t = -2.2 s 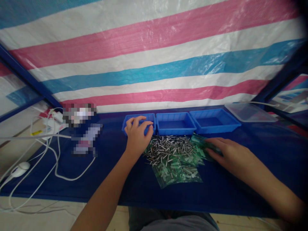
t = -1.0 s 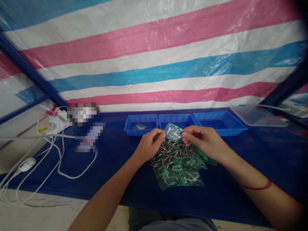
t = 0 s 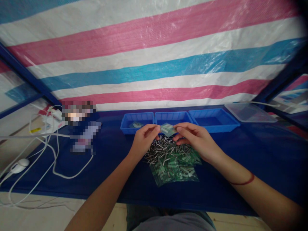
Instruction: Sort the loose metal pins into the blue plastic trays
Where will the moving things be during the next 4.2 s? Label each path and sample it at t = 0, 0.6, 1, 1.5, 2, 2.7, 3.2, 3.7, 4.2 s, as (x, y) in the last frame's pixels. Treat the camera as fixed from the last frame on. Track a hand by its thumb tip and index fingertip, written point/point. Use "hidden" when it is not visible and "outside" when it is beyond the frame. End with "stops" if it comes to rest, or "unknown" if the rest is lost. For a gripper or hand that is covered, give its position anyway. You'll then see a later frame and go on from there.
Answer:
small green bag of pins: (167, 130) (165, 128) (142, 121) hidden hidden (140, 125) stops
small green bag of pins: (204, 154) (204, 154) (204, 154) (204, 154) (196, 147) (174, 133) (168, 129) stops
left hand: (160, 129)/(160, 129) (153, 126)/(154, 126) (136, 120)/(136, 116) (143, 123)/(145, 122) (153, 129)/(155, 129) (166, 139)/(167, 132) (161, 129)/(160, 135) (160, 130)/(159, 129) (160, 132)/(161, 130)
right hand: (178, 129)/(174, 129) (178, 130)/(176, 128) (184, 126)/(181, 127) (201, 158)/(197, 145) (206, 152)/(202, 150) (181, 126)/(177, 125) (178, 128)/(177, 131) (177, 130)/(177, 128) (177, 131)/(174, 126)

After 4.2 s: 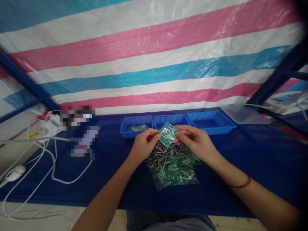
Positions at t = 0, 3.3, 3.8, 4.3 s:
small green bag of pins: (167, 134) (138, 128) stops
small green bag of pins: hidden (195, 145) (194, 147) (201, 136)
right hand: (176, 134)/(173, 129) (200, 152)/(194, 146) (199, 153)/(195, 147) (212, 140)/(207, 135)

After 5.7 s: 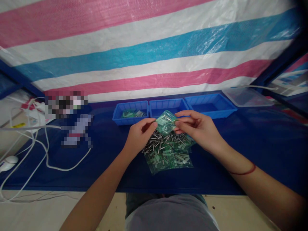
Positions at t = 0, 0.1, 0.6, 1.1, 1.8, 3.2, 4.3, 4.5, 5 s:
small green bag of pins: (166, 122) (163, 120) (138, 113) (132, 112) (132, 112) (132, 112) hidden hidden hidden
small green bag of pins: hidden hidden (183, 143) (185, 141) (176, 127) (168, 128) (132, 116) (126, 114) (126, 114)
small green bag of pins: (158, 162) (158, 162) (158, 162) (158, 162) (158, 162) (158, 162) (158, 162) (155, 162) (147, 147)
left hand: (157, 125)/(158, 122) (152, 121)/(153, 119) (133, 112)/(129, 102) (147, 120)/(150, 117) (167, 134)/(168, 130) (163, 130)/(163, 121) (152, 117)/(155, 113) (157, 125)/(160, 121) (144, 119)/(152, 120)
right hand: (175, 123)/(176, 117) (177, 121)/(177, 115) (187, 135)/(186, 133) (189, 149)/(180, 135) (184, 126)/(180, 125) (175, 131)/(175, 125) (174, 176)/(164, 161) (161, 169)/(151, 168) (159, 149)/(149, 145)

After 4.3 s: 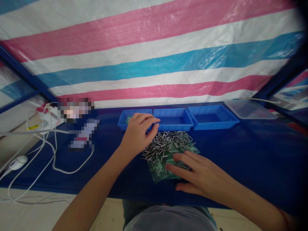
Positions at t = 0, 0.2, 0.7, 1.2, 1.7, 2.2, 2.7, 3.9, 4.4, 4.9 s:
small green bag of pins: (159, 171) (159, 169) (152, 153) (161, 137) (178, 138) (179, 141) (168, 131) (166, 131) (139, 118) (139, 118)
left hand: (157, 125)/(160, 121) (161, 132)/(165, 129) (149, 126)/(157, 127) (164, 142)/(164, 128) (169, 145)/(167, 134) (173, 148)/(171, 147) (159, 136)/(159, 140) (155, 132)/(156, 129) (135, 118)/(133, 113) (126, 174)/(129, 163)
right hand: (178, 185)/(167, 169) (165, 177)/(154, 175) (163, 155)/(153, 151) (171, 136)/(163, 131) (178, 128)/(175, 123) (180, 129)/(179, 127) (175, 129)/(177, 131) (175, 129)/(175, 127) (172, 136)/(170, 133) (171, 139)/(167, 139)

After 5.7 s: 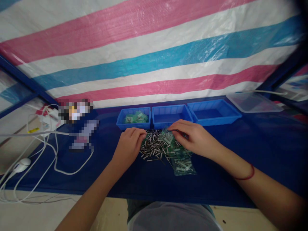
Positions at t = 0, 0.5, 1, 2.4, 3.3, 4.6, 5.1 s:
small green bag of pins: (167, 137) (164, 139) (164, 138) (165, 139) (162, 131) (136, 118) (136, 118)
left hand: (144, 136)/(145, 137) (157, 137)/(158, 136) (160, 140)/(159, 137) (163, 142)/(162, 140) (154, 135)/(156, 132) (130, 125)/(132, 126) (140, 141)/(136, 136)
right hand: (175, 134)/(167, 133) (171, 140)/(161, 133) (170, 139)/(163, 131) (167, 142)/(165, 143) (171, 130)/(169, 135) (169, 141)/(165, 142) (168, 146)/(162, 146)

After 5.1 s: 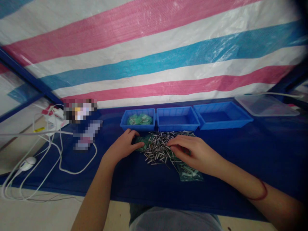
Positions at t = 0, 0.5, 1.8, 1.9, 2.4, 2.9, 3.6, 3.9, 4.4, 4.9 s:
small green bag of pins: (142, 142) (141, 126) (167, 137) (167, 137) (142, 118) (140, 119) stops
small green bag of pins: (190, 173) (190, 173) (190, 173) (190, 173) (190, 173) (190, 173) (188, 149) (174, 131) (171, 135) (172, 133)
left hand: (144, 143)/(140, 138) (144, 134)/(141, 124) (158, 134)/(161, 135) (161, 138)/(160, 137) (136, 123)/(133, 115) (145, 130)/(138, 118) (186, 148)/(185, 134) (167, 132)/(167, 131) (164, 132)/(165, 135) (164, 132)/(167, 132)
right hand: (174, 149)/(167, 149) (172, 148)/(167, 145) (177, 135)/(172, 133) (176, 138)/(172, 135) (180, 137)/(176, 130) (184, 156)/(182, 148) (200, 152)/(202, 156) (180, 135)/(186, 141) (180, 139)/(180, 141) (184, 129)/(182, 131)

